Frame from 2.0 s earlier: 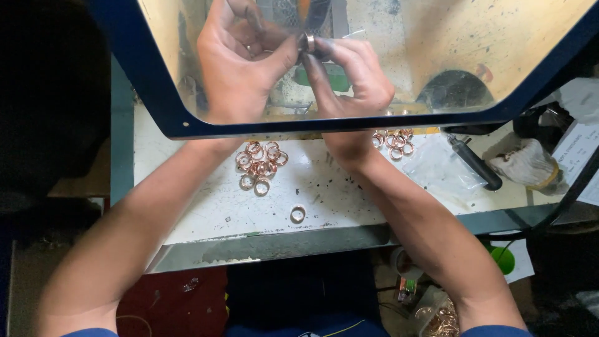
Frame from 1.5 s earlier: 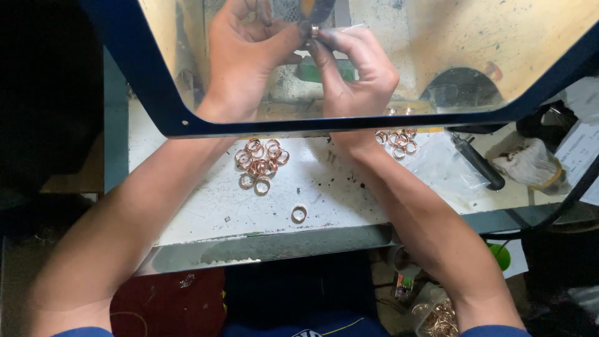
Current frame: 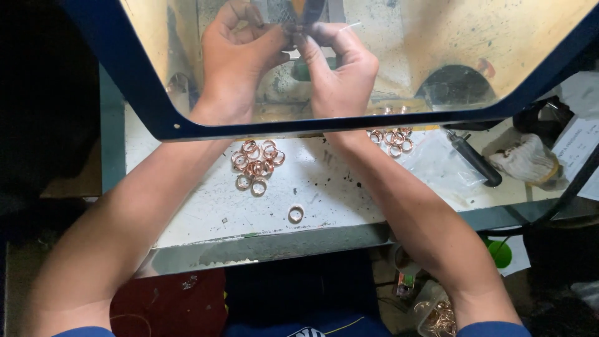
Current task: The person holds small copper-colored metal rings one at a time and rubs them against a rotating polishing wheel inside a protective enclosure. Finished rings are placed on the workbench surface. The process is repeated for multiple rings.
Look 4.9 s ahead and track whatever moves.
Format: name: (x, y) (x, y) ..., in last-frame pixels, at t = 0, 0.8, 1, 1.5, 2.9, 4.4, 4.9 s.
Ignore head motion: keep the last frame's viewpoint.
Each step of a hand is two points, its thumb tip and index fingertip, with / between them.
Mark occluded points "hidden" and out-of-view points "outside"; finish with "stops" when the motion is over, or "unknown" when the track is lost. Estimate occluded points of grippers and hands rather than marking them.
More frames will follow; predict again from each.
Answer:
copper-colored metal ring: (299, 29) (311, 44) (308, 34) (307, 34) (304, 37) (305, 29) (307, 29)
left hand: (289, 29)/(257, 28) (304, 42)/(309, 37) (303, 28)/(307, 35) (305, 27)/(306, 40) (302, 32)/(303, 43) (298, 27)/(305, 40) (300, 27)/(309, 31)
right hand: (300, 34)/(304, 34) (304, 54)/(314, 46) (304, 42)/(310, 35) (303, 41)/(312, 32) (302, 48)/(309, 39) (305, 33)/(310, 33) (304, 34)/(308, 30)

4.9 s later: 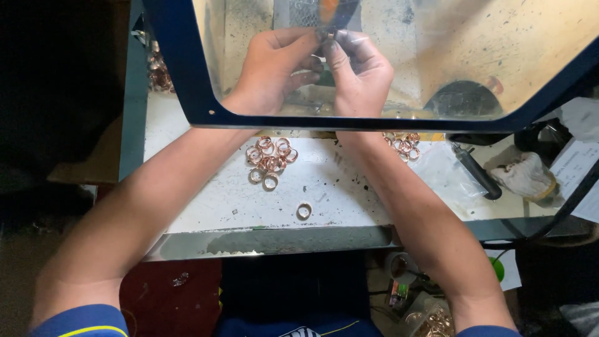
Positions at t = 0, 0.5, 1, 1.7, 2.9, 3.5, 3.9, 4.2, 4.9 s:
copper-colored metal ring: (330, 36) (328, 39) (331, 38) (321, 86) hidden hidden hidden hidden hidden
copper-colored metal ring: (304, 212) (304, 212) (304, 212) (304, 212) (322, 98) (318, 50) (319, 52) (322, 54) (327, 55)
left hand: (325, 33)/(331, 38) (323, 36)/(330, 38) (326, 36)/(332, 37) (295, 32)/(304, 38) (312, 53)/(317, 45) (314, 53)/(315, 38) (314, 59)/(313, 41) (311, 60)/(317, 43) (321, 74)/(330, 41)
right hand: (328, 41)/(331, 37) (322, 48)/(329, 36) (329, 40)/(329, 38) (319, 93)/(321, 88) (316, 117)/(328, 83) (324, 59)/(327, 48) (329, 59)/(325, 53) (328, 64)/(323, 48) (329, 65)/(326, 49)

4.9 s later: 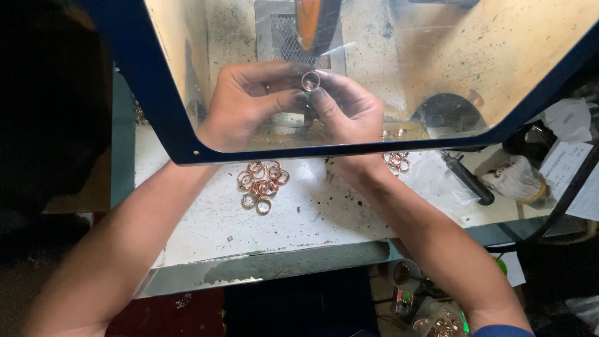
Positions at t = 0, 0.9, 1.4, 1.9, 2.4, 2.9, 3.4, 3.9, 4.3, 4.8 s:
copper-colored metal ring: (311, 81) (311, 84) (311, 86) (313, 87) (314, 90) (314, 97) (316, 94) (317, 95) (316, 99) (314, 99)
left hand: (305, 101)/(311, 69) (305, 98)/(311, 71) (305, 103)/(306, 72) (306, 104)/(309, 73) (303, 106)/(307, 74) (306, 107)/(305, 88) (307, 105)/(306, 89) (306, 104)/(309, 92) stops
right hand: (313, 92)/(309, 74) (313, 97)/(314, 77) (314, 98)/(311, 81) (314, 99)/(315, 78) (313, 101)/(321, 73) (322, 104)/(318, 93) (321, 104)/(319, 92) (323, 106)/(323, 88) (321, 108)/(327, 85) (317, 108)/(326, 87)

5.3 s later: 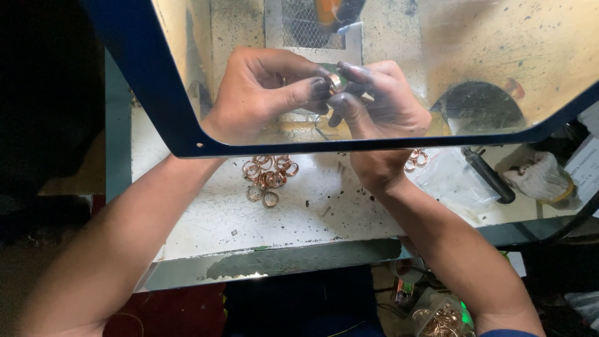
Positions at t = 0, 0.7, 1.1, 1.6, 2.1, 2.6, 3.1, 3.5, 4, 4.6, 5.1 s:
copper-colored metal ring: (333, 83) (329, 71) (334, 68) (331, 42) (335, 43) (333, 44) (319, 35) (333, 57) (331, 60) (330, 42) (325, 41)
left hand: (324, 90)/(331, 80) (329, 85)/(315, 62) (331, 85)/(324, 53) (322, 50)/(319, 44) (327, 49)/(322, 48) (326, 46)/(326, 37) (315, 47)/(309, 40) (329, 76)/(314, 69) (326, 69)/(326, 51) (326, 52)/(324, 27) (315, 38)/(319, 26)
right hand: (338, 92)/(348, 70) (343, 81)/(333, 70) (345, 70)/(333, 61) (334, 55)/(325, 38) (340, 59)/(331, 35) (336, 56)/(330, 33) (327, 56)/(312, 38) (338, 72)/(327, 56) (322, 77)/(335, 68) (332, 51)/(326, 38) (329, 54)/(319, 31)

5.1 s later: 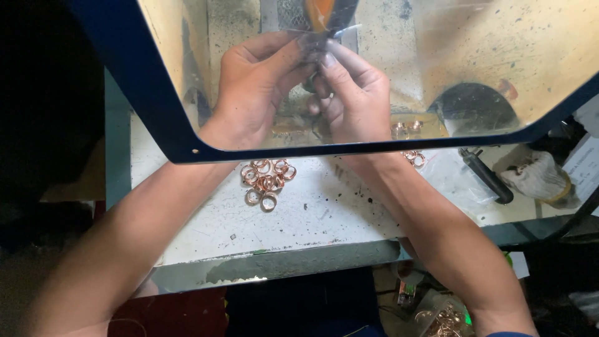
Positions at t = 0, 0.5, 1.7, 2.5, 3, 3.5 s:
copper-colored metal ring: (317, 47) (326, 50) (322, 63) (320, 47) (311, 49) (319, 45)
left hand: (307, 44)/(311, 33) (321, 51)/(307, 49) (311, 76)/(301, 39) (317, 46)/(305, 46) (304, 58)/(292, 43) (311, 42)/(282, 43)
right hand: (321, 59)/(312, 38) (330, 65)/(328, 46) (323, 75)/(319, 59) (325, 51)/(318, 47) (313, 62)/(313, 49) (318, 53)/(319, 40)

